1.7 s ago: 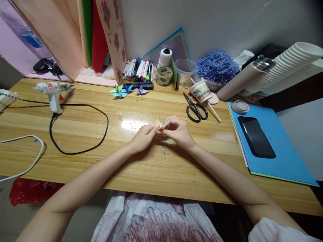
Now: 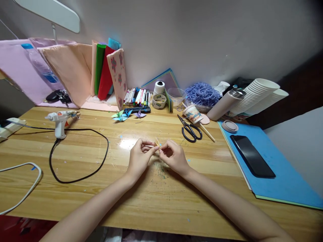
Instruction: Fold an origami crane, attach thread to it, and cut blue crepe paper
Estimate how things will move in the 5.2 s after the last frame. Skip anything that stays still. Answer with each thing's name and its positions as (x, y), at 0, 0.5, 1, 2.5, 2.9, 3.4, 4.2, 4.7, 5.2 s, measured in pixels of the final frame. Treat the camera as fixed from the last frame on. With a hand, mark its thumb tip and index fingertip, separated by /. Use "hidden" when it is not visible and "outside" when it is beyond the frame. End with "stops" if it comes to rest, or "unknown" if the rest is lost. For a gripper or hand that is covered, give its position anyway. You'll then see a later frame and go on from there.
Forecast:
left hand: (158, 147)/(152, 144) (158, 148)/(160, 146) (158, 148)/(158, 147) (162, 150)/(164, 154) (157, 147)/(163, 152) (158, 150)/(159, 152) (150, 142)/(154, 153) (157, 145)/(157, 148) (156, 144)/(156, 147)
right hand: (159, 151)/(163, 153) (158, 150)/(158, 152) (158, 151)/(160, 150) (161, 150)/(162, 150) (157, 153)/(160, 149) (159, 150)/(159, 150) (163, 143)/(166, 145) (160, 145)/(161, 147) (162, 146)/(162, 146)

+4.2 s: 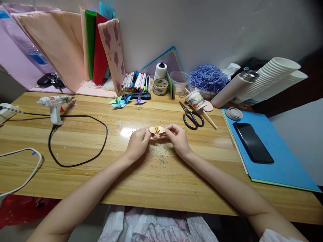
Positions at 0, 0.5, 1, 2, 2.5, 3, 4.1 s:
pale yellow origami crane: (157, 132) (158, 133) (159, 132) (161, 138) (161, 138) (156, 136) (159, 140)
left hand: (149, 129)/(153, 140) (156, 131)/(157, 135) (155, 131)/(156, 133) (158, 139)/(159, 135) (158, 139)/(159, 136) (156, 133)/(156, 134) (160, 136)/(157, 139)
right hand: (163, 129)/(166, 132) (159, 131)/(161, 134) (162, 132)/(162, 133) (159, 135)/(159, 137) (158, 136)/(159, 137) (161, 133)/(158, 130) (164, 138)/(162, 139)

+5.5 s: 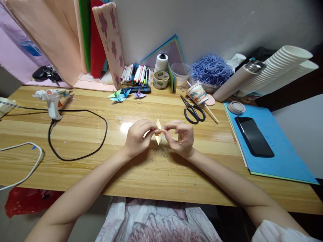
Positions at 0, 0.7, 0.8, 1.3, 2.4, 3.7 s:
pale yellow origami crane: (158, 132) (162, 125) (161, 126) (158, 127) (119, 102) (128, 84)
left hand: (157, 131)/(158, 132) (158, 127)/(156, 127) (158, 127)/(156, 133) (155, 123)/(154, 133) (116, 105)/(119, 109) (195, 96)/(207, 95)
right hand: (164, 134)/(174, 133) (164, 121)/(166, 125) (163, 121)/(165, 125) (157, 124)/(157, 128) (127, 98)/(132, 105) unknown

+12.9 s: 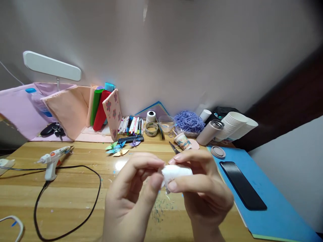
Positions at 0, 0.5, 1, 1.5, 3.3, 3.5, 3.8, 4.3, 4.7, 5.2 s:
white tissue: (176, 176) (169, 147) (166, 134) (165, 127) stops
white hot glue gun: (52, 161) (52, 161) (52, 161) (52, 161) (67, 164) (69, 164) (73, 162) (69, 162) (62, 163) (50, 161)

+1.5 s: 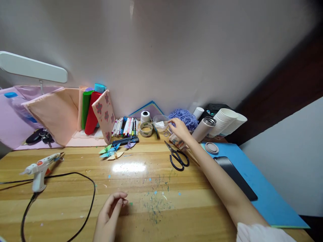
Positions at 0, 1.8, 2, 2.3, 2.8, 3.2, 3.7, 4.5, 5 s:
white hot glue gun: (39, 171) (57, 173) (60, 172) (64, 170) (60, 170) (52, 171) (39, 171) stops
left hand: (125, 197)/(125, 196) (43, 191)/(45, 188) (45, 190)/(46, 188) (48, 187)/(51, 183) (47, 188)/(45, 184) (41, 189)/(37, 187) (50, 185)/(47, 179) (161, 147)/(165, 145) (140, 121)/(139, 116)

